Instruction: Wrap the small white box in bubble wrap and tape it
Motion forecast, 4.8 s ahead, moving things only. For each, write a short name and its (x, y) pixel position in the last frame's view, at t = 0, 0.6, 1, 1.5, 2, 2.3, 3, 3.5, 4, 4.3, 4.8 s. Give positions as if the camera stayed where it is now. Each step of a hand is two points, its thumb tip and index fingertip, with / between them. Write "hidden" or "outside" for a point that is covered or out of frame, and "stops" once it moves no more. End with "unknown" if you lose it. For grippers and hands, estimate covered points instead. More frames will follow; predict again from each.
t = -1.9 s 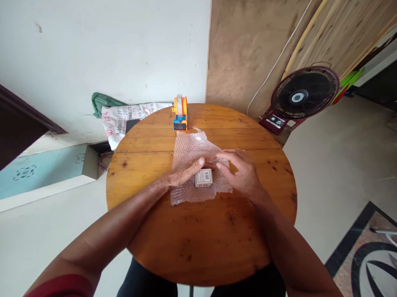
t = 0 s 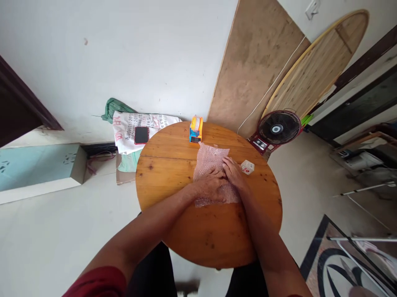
left hand: (225, 201)/(230, 185) (214, 176)/(208, 162) (212, 184)/(205, 162) (215, 186)/(211, 165) (219, 198)/(214, 177) (219, 198)/(214, 177) (219, 198)/(214, 177) (219, 199)/(216, 177) (220, 197)/(217, 178) (222, 180)/(222, 169) (222, 186)/(219, 166)

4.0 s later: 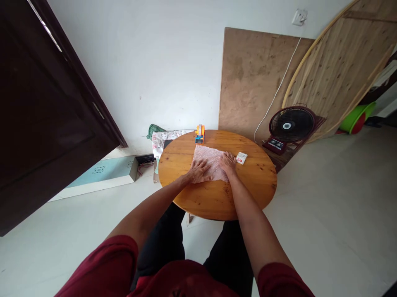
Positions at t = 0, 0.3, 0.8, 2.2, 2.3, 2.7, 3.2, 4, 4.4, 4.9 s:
small white box: (241, 158) (241, 158) (241, 158) (220, 149) (211, 154) (207, 158) (211, 158) (209, 160) stops
left hand: (212, 177)/(212, 165) (214, 165)/(217, 158) (216, 170)/(216, 158) unknown
right hand: (222, 157)/(222, 154) (221, 157)/(222, 153) (221, 157)/(222, 153) (219, 151)/(220, 146) (211, 156)/(212, 150) (206, 158)/(206, 155) (210, 160)/(211, 155) (211, 165)/(208, 155) stops

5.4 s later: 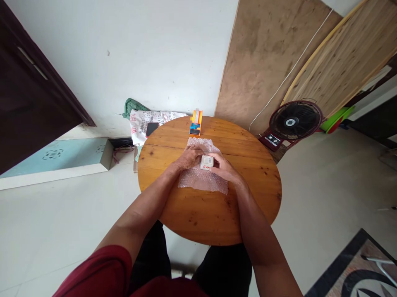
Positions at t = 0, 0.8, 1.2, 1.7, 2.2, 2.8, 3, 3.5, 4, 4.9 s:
small white box: (207, 162) (207, 162) (207, 162) (207, 162) (207, 162) (208, 164) (206, 167) (208, 171) stops
pinkish bubble wrap sheet: (203, 168) (205, 167) (205, 167) (205, 166) (210, 163) (209, 163) (208, 161) (209, 164) stops
left hand: (200, 157)/(206, 156) (201, 156)/(206, 155) (200, 156)/(205, 155) (200, 164)/(203, 158) (203, 177)/(206, 173) (202, 179)/(205, 176) (203, 177)/(202, 176) (204, 170)/(203, 168) (207, 167)/(201, 168) (209, 168)/(201, 168)
right hand: (211, 169)/(207, 155) (220, 154)/(219, 147) (221, 153)/(221, 149) (221, 154)/(220, 151) (217, 159)/(215, 151) (211, 171)/(207, 160) (210, 172)/(206, 164) (219, 170)/(210, 162) (215, 166)/(216, 167) (214, 168)/(214, 167)

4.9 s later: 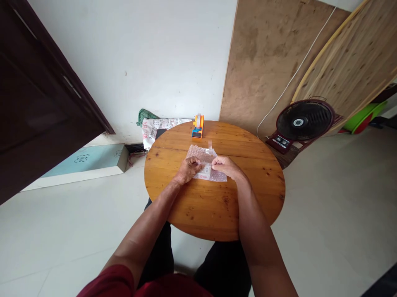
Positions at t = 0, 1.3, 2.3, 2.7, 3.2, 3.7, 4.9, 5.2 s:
left hand: (206, 166)/(200, 167) (191, 166)/(185, 168) (198, 168)/(194, 169) (203, 165)/(199, 166) (203, 168)/(205, 171) (206, 172)/(206, 173) (205, 173)/(208, 172) (206, 173)/(209, 169)

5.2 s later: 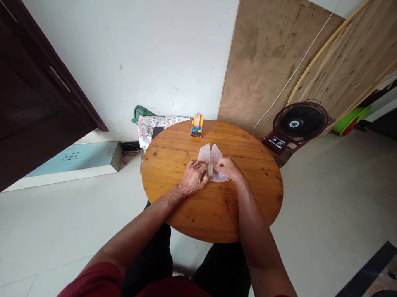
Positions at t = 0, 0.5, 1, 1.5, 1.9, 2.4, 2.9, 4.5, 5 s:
right hand: (216, 169)/(219, 169) (211, 162)/(212, 161) (213, 163)/(210, 155) (213, 165)/(208, 155) (212, 168)/(206, 156) (217, 164)/(214, 158) (215, 159)/(212, 161) (206, 155)/(207, 156) (208, 155)/(210, 157)

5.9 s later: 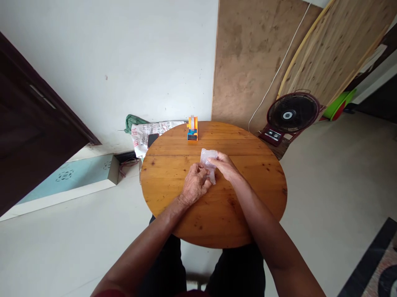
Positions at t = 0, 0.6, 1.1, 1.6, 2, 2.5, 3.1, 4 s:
pinkish bubble wrap sheet: (209, 165) (209, 172) (207, 176) (209, 179) (209, 181) (208, 181) (210, 165) (213, 164)
left hand: (209, 180)/(209, 174) (209, 179)/(210, 174) (208, 179)/(203, 166) (207, 181)/(207, 176) (202, 191)/(209, 179) (204, 185)/(209, 177) (211, 162)/(213, 163) (217, 168)/(218, 158)
right hand: (207, 160)/(208, 158) (208, 170)/(208, 171) (210, 175)/(207, 175) (215, 181)/(207, 177) (215, 190)/(207, 178) (216, 191)/(208, 174) (212, 169)/(211, 158) (214, 168)/(213, 158)

